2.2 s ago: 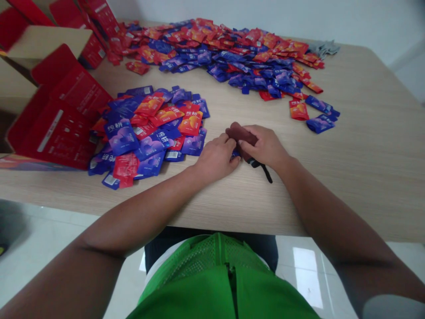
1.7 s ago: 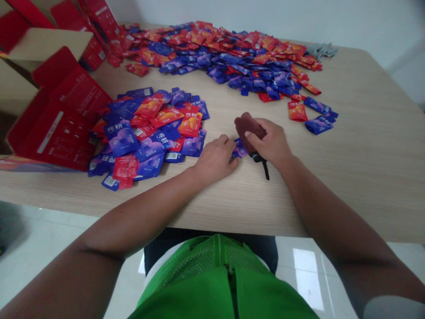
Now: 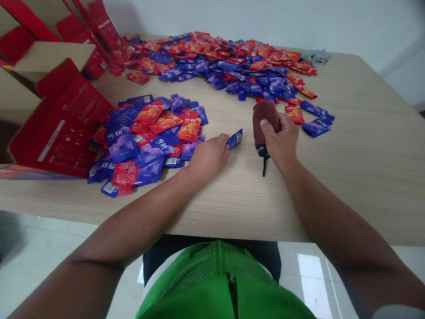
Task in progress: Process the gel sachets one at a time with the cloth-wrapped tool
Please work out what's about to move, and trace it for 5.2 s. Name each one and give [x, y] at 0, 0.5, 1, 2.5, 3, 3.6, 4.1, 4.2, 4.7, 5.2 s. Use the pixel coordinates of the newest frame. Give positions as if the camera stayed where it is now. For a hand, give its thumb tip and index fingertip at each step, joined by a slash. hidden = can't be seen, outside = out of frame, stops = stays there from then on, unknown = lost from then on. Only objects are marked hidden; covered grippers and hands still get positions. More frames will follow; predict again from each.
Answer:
brown cloth-wrapped tool: [264, 124] [265, 124] [240, 144] [238, 145] [253, 136] [245, 140] [240, 144] [244, 141] [253, 134] [244, 143]
purple gel sachet: [234, 140] [234, 146] [230, 151] [228, 152] [237, 147] [235, 150] [232, 155] [234, 151] [241, 158] [238, 159]
left hand: [227, 148]/[229, 142] [231, 154]/[228, 148] [231, 155]/[229, 150] [232, 156]/[229, 149] [231, 158]/[232, 152] [233, 159]/[233, 153] [233, 159]/[234, 153] [233, 160]/[234, 153] [225, 157]/[237, 151] [228, 152]/[232, 152]
right hand: [264, 121]/[264, 117] [265, 126]/[268, 109] [238, 149]/[232, 136] [238, 148]/[233, 136] [251, 138]/[252, 131] [243, 143]/[241, 135] [240, 146]/[236, 134] [242, 145]/[239, 134] [250, 136]/[250, 125] [243, 145]/[239, 130]

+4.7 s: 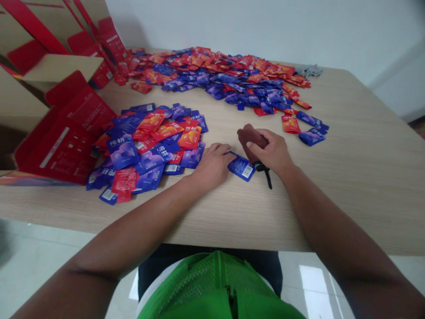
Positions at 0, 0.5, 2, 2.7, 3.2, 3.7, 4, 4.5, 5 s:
brown cloth-wrapped tool: [252, 143] [243, 151] [242, 156] [244, 152] [245, 145] [238, 152] [242, 142] [239, 155] [239, 146]
left hand: [224, 164]/[236, 158] [227, 160]/[231, 160] [237, 177]/[235, 179] stops
right hand: [249, 145]/[248, 134] [241, 153]/[238, 139] [244, 159]/[238, 150] [246, 154]/[242, 145] [246, 148]/[242, 140] [242, 157]/[232, 149] [245, 145]/[240, 140] [244, 160]/[235, 154] [242, 150]/[234, 144]

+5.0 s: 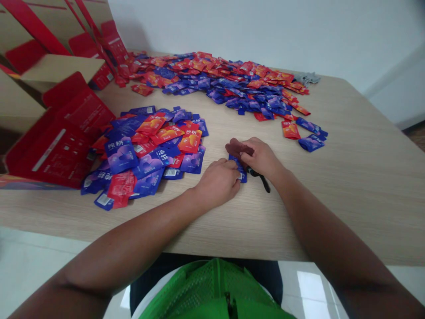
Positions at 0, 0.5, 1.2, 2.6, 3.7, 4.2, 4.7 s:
brown cloth-wrapped tool: [240, 152] [245, 147] [261, 141] [266, 140] [249, 147] stops
purple gel sachet: [239, 169] [239, 169] [243, 165] hidden [165, 126] stops
red-orange gel sachet: [290, 129] [290, 129] [290, 129] [290, 129] [286, 125] [246, 135] [242, 145]
left hand: [239, 181]/[236, 183] [240, 181]/[235, 184] [247, 180]/[233, 164] [187, 131]/[182, 136] [237, 176]/[242, 163] [221, 138]/[222, 162] [222, 142]/[212, 160]
right hand: [243, 155]/[235, 149] [247, 150]/[241, 145] [258, 141]/[261, 132] [253, 144]/[253, 136] [281, 130]/[287, 127] [247, 146]/[245, 145] [235, 157]/[236, 155]

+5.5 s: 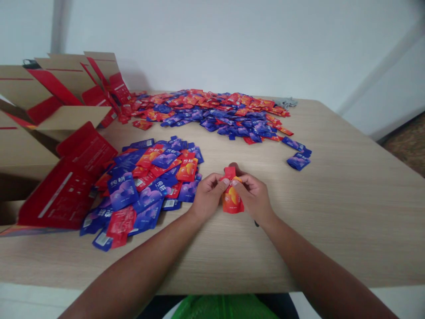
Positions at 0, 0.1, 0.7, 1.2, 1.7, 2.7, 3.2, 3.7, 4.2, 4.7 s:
red-orange gel sachet: [232, 193] [233, 195] [235, 204] [231, 194] [228, 187] [227, 166] [228, 164] [219, 177] [224, 175] [226, 180]
left hand: [231, 180]/[227, 186] [232, 181]/[227, 187] [237, 187]/[233, 193] [230, 180]/[227, 186] [226, 176]/[222, 186] [231, 180]/[228, 189] [227, 176]/[222, 188] [219, 172]/[226, 172] [221, 172]/[216, 180] [223, 175]/[217, 184]
right hand: [234, 181]/[234, 186] [234, 181]/[234, 186] [234, 179]/[236, 181] [230, 183]/[233, 188] [229, 183]/[233, 192] [232, 180]/[233, 189] [234, 179]/[235, 189] [225, 188]/[227, 196] [229, 184]/[231, 193] [236, 182]/[236, 190]

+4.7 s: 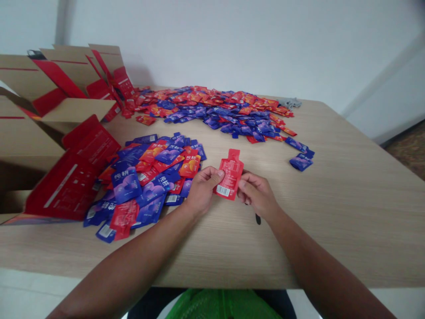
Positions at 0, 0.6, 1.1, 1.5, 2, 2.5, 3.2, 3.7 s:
brown cloth-wrapped tool: [244, 175] [244, 175] [242, 177] [262, 168] [249, 177] [232, 185] [227, 162] [244, 171]
red-orange gel sachet: [230, 177] [241, 194] [223, 174] [232, 183] [238, 186] stops
left hand: [227, 172]/[220, 181] [243, 190]/[234, 196] [220, 168]/[216, 179] [229, 176]/[225, 180] [240, 206]/[251, 202] [239, 203]/[244, 203] [236, 204]/[243, 203] [235, 204]/[244, 201]
right hand: [239, 180]/[239, 188] [243, 170]/[246, 180] [237, 183]/[236, 165] [260, 168]/[261, 159] [252, 178]/[246, 161] [240, 188]/[225, 179] [236, 165]/[226, 155] [248, 170]/[240, 156]

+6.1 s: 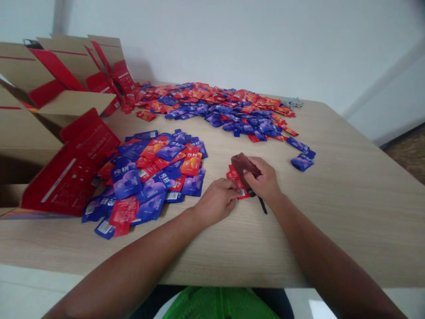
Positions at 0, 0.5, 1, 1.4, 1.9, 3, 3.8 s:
red-orange gel sachet: [237, 183] [237, 183] [237, 183] [237, 183] [237, 183] [239, 186] [242, 197]
right hand: [248, 173]/[243, 160] [243, 175]/[237, 164] [244, 175]/[237, 162] [243, 174]/[237, 163] [246, 173]/[239, 160] [242, 174]/[235, 162] [242, 176]/[234, 164]

